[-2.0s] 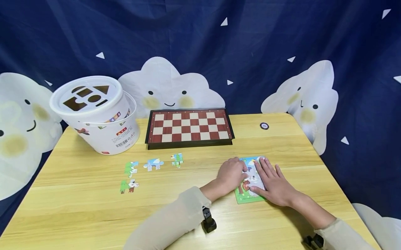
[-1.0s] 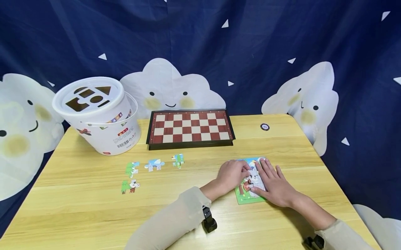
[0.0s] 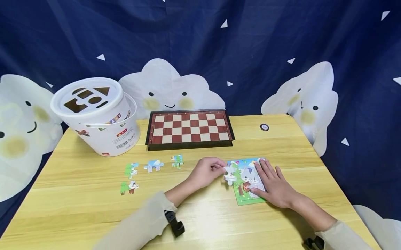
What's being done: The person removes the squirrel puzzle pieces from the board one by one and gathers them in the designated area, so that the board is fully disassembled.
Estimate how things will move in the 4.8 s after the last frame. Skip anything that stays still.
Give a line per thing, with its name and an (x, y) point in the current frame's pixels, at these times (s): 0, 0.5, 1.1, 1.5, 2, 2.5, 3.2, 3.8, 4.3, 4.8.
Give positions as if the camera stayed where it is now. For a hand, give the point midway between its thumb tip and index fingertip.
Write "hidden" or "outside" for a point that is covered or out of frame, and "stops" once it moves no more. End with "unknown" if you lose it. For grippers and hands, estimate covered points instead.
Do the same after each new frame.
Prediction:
puzzle piece with gray squirrel face: (230, 174) (204, 172) (173, 175) (155, 181) (152, 185) stops
left hand: (225, 170) (200, 169) (167, 172) (149, 177) (145, 182) (146, 179) (170, 172) (230, 172) (254, 175) (257, 180)

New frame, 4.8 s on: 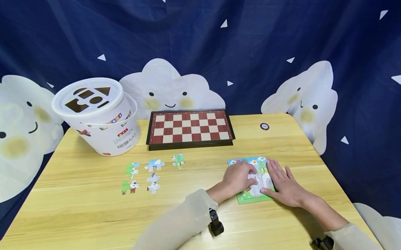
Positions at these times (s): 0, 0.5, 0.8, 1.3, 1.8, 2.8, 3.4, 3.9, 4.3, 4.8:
puzzle piece with gray tail curve: (264, 177) (264, 177) (264, 177) (263, 175) (263, 175) (248, 172) (218, 173) (192, 175) (178, 176) (178, 177)
left hand: (257, 179) (258, 179) (258, 179) (258, 178) (258, 178) (241, 173) (210, 175) (183, 177) (168, 178) (169, 178)

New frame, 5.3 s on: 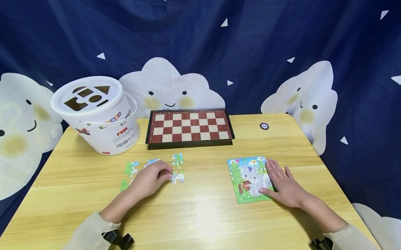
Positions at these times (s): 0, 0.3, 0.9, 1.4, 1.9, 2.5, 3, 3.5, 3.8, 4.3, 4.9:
left hand: (171, 176) (180, 174) (222, 177) (243, 184) (241, 187) (242, 187) (240, 189) (240, 191) (239, 192) (240, 191) (238, 184)
right hand: (263, 176) (263, 175) (253, 173) (251, 174) unknown

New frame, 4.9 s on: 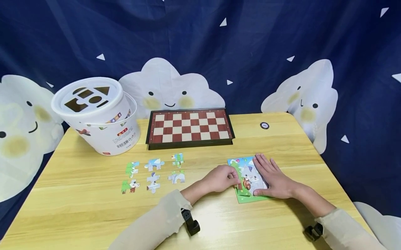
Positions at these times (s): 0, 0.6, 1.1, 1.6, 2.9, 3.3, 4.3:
green corner puzzle piece with tree trunk: (244, 187) (227, 183) (189, 186) (152, 198) (122, 209) stops
left hand: (238, 183) (221, 178) (184, 182) (145, 193) (115, 205) (115, 206) (140, 197)

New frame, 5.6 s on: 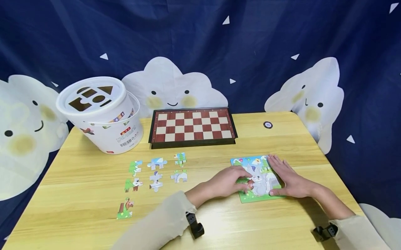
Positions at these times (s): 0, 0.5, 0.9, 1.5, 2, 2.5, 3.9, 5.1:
puzzle piece with gray squirrel body and grass: (259, 190) (259, 190) (259, 190) (259, 189) (259, 188) (254, 182) (172, 188) (153, 204)
left hand: (251, 184) (256, 189) (256, 188) (255, 186) (256, 186) (250, 178) (166, 183) (146, 198)

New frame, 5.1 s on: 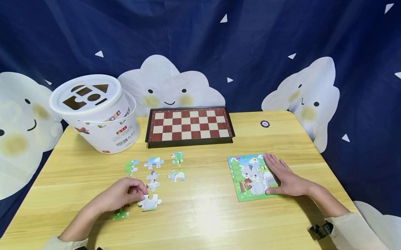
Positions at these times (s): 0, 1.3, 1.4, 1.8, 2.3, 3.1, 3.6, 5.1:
left hand: (143, 198) (218, 183) (226, 182) (253, 185) (264, 183) (265, 185) (266, 185) (259, 175)

